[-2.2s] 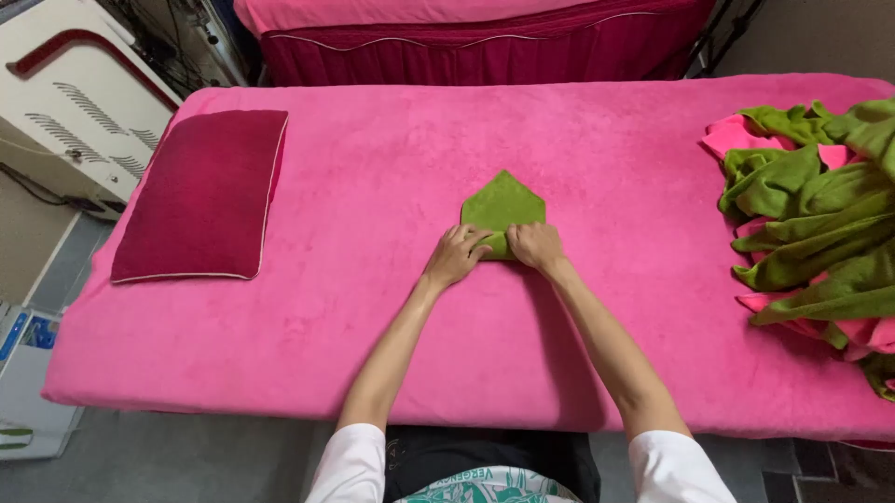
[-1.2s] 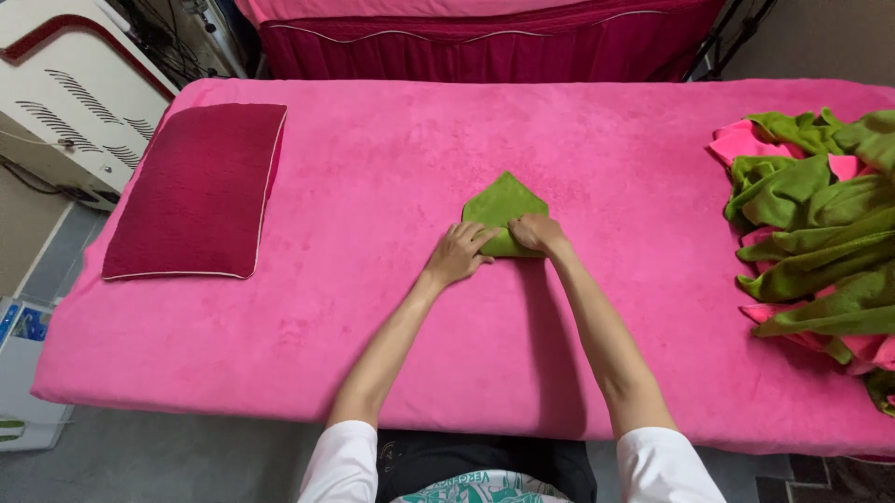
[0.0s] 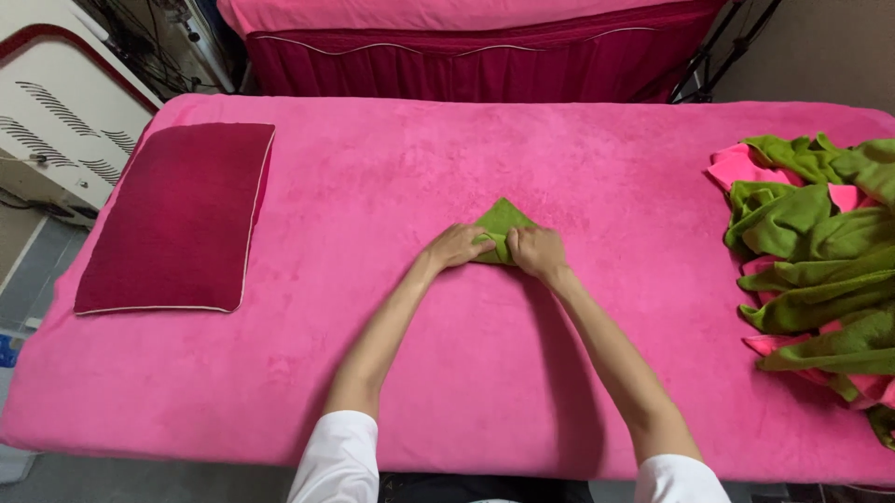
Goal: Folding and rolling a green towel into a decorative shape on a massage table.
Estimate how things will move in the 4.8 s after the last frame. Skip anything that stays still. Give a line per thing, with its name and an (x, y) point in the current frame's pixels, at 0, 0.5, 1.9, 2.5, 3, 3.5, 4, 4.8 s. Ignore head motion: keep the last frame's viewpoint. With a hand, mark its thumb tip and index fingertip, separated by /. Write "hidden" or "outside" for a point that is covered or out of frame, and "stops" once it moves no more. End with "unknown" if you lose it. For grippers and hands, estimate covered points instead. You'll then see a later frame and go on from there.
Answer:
green towel: (501, 235) (491, 232) (504, 239) (495, 299) (478, 315) (475, 309) (465, 316) (472, 310)
left hand: (497, 245)/(491, 240) (483, 243)/(473, 221) (494, 250)/(485, 205) (493, 314)/(499, 289) (468, 308)/(476, 304) (463, 303)/(469, 302) (466, 315)/(464, 313) (476, 297)/(477, 290)
right hand: (508, 233)/(519, 246) (504, 225)/(511, 233) (512, 243)/(508, 212) (530, 281)/(534, 269) (499, 318)/(502, 303) (480, 319)/(481, 304) (477, 324)/(475, 305) (483, 311)/(484, 296)

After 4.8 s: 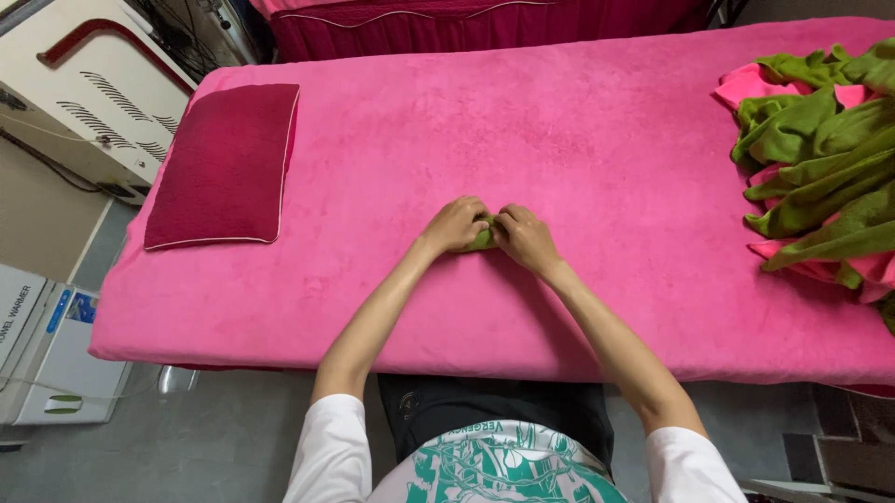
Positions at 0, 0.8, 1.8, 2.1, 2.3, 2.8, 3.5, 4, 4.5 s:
green towel: (485, 235) (491, 225) (482, 227) (470, 233) (463, 272) (457, 272) (476, 259) (293, 276) (285, 302)
left hand: (488, 223)/(489, 217) (480, 238)/(488, 216) (481, 265)/(489, 226) (481, 253)/(486, 224) (473, 287)/(476, 266) (493, 304)/(503, 264) (501, 280)/(507, 243) (310, 298)/(321, 255) (340, 332)/(335, 269)
right hand: (495, 233)/(495, 220) (495, 234)/(493, 229) (500, 251)/(490, 226) (499, 252)/(488, 227) (487, 291)/(479, 263) (525, 278)/(531, 260) (529, 270)/(536, 250) (523, 273)/(524, 255) (523, 280)/(528, 260)

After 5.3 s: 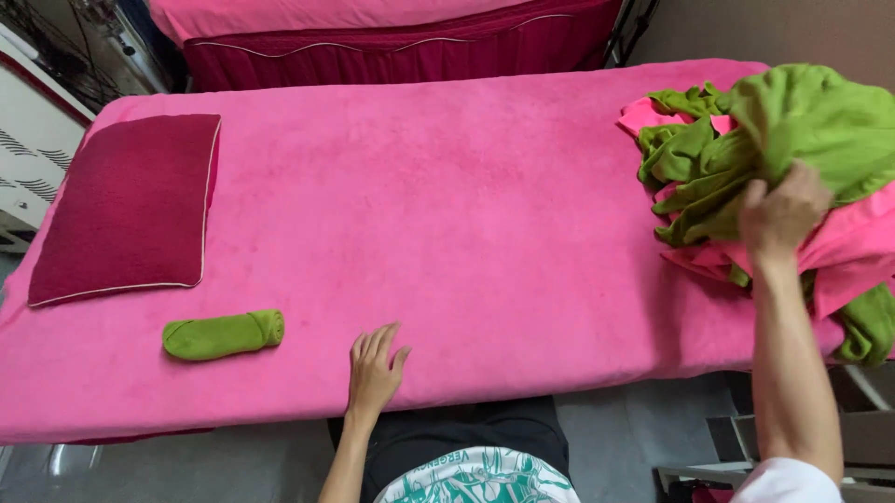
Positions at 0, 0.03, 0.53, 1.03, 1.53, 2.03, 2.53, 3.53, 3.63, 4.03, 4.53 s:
green towel: (814, 137) (803, 133) (486, 285) (487, 283) (494, 246) (454, 214) (425, 60) (442, 333) (439, 319) (438, 272) (438, 268)
left hand: (409, 347)/(399, 324) (409, 346)/(400, 325) (405, 253)/(425, 256) (568, 271)/(570, 247) (426, 138)/(424, 123) (286, 64)/(288, 68) outside (331, 469)/(343, 468) (333, 403)/(344, 400) (392, 222)/(390, 221) (385, 219)/(383, 216)
right hand: (759, 183)/(783, 169) (749, 182)/(771, 164) (472, 376)/(471, 376) (590, 247)/(604, 240) (650, 184)/(647, 171) (616, 87)/(607, 77) outside (598, 437)/(588, 440) (574, 377)/(567, 373) (480, 198)/(481, 196) (476, 184)/(477, 179)

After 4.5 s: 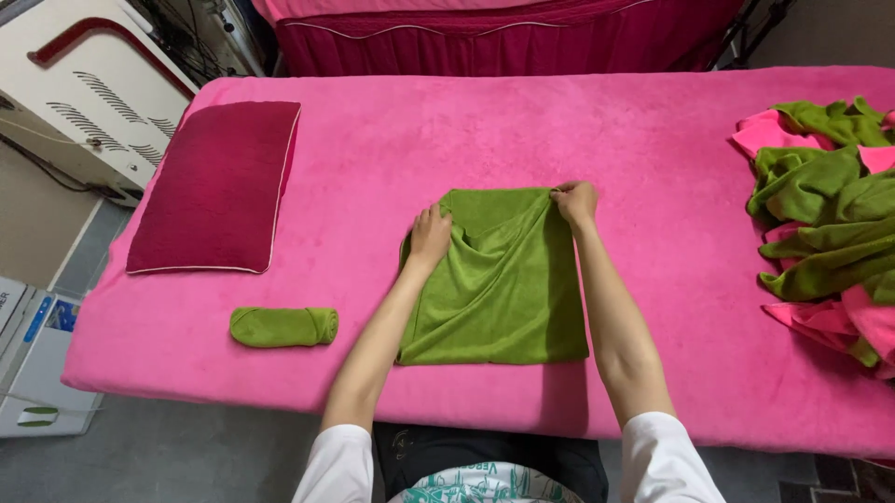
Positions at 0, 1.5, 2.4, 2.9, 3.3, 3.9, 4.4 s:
green towel: (496, 279) (510, 182) (543, 330) (533, 306) (518, 288) (512, 295) (509, 294)
left hand: (448, 223)/(447, 219) (296, 130)/(290, 128) (320, 206)/(314, 199) (409, 180)/(413, 174) (433, 190)/(434, 186) (497, 238)/(492, 214) (474, 225)/(467, 202)
right hand: (550, 195)/(552, 188) (770, 103)/(808, 75) (810, 237)/(861, 230) (682, 187)/(695, 170) (603, 195)/(614, 185) (521, 228)/(524, 210) (523, 228)/(526, 208)

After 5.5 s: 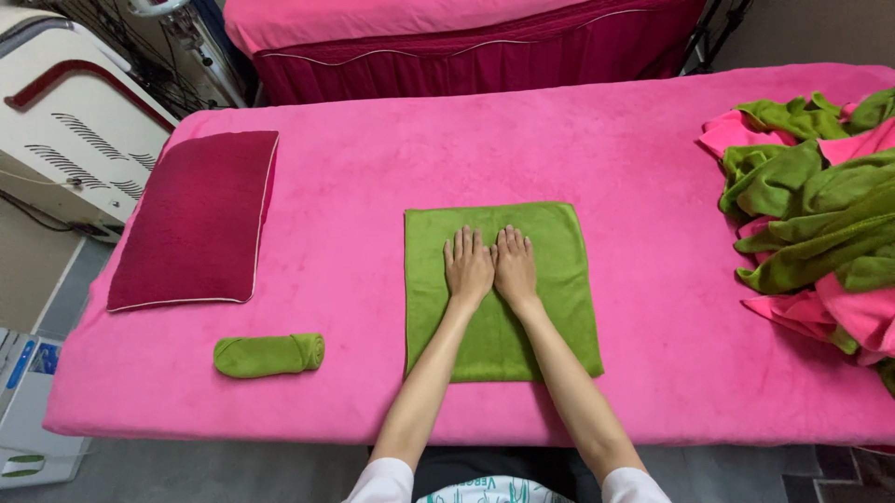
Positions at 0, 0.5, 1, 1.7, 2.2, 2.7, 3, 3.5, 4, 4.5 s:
left hand: (487, 249)/(478, 229) (483, 293)/(474, 271) (484, 324)/(475, 300) (446, 349)/(437, 322) (437, 349)/(420, 322) (449, 289)/(433, 269) (494, 255)/(486, 235) (438, 208)/(433, 195) (435, 211)/(397, 193) (440, 197)/(433, 196)
right hand: (492, 247)/(500, 229) (490, 290)/(497, 271) (490, 323)/(496, 302) (531, 345)/(547, 319) (556, 350)/(575, 326) (553, 280)/(563, 261) (503, 256)/(510, 235) (535, 215)/(542, 198) stops

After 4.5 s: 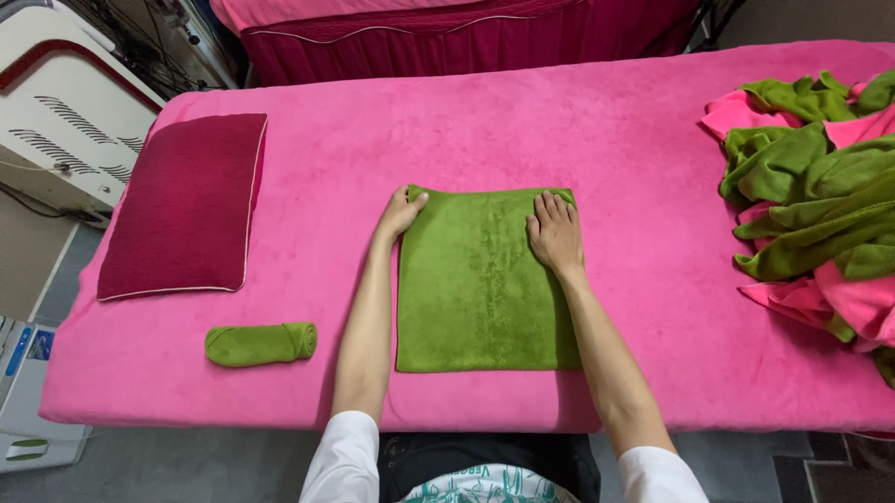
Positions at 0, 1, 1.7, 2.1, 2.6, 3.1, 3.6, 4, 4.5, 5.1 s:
left hand: (428, 195)/(420, 192) (435, 195)/(436, 197) (441, 201)/(442, 202) (441, 200)/(444, 203) (440, 202)/(442, 206) (443, 202)/(445, 203) (447, 204)/(449, 203) (443, 204)/(445, 203) (442, 207)/(445, 206) (485, 275)/(494, 256)
right hand: (528, 214)/(536, 196) (406, 301)/(399, 283) (493, 215)/(493, 198) (445, 259)/(441, 244) (396, 313)/(390, 298) (455, 258)/(447, 247) (482, 226)/(482, 213) (402, 310)/(397, 299) (431, 280)/(424, 267) (506, 218)/(507, 200)

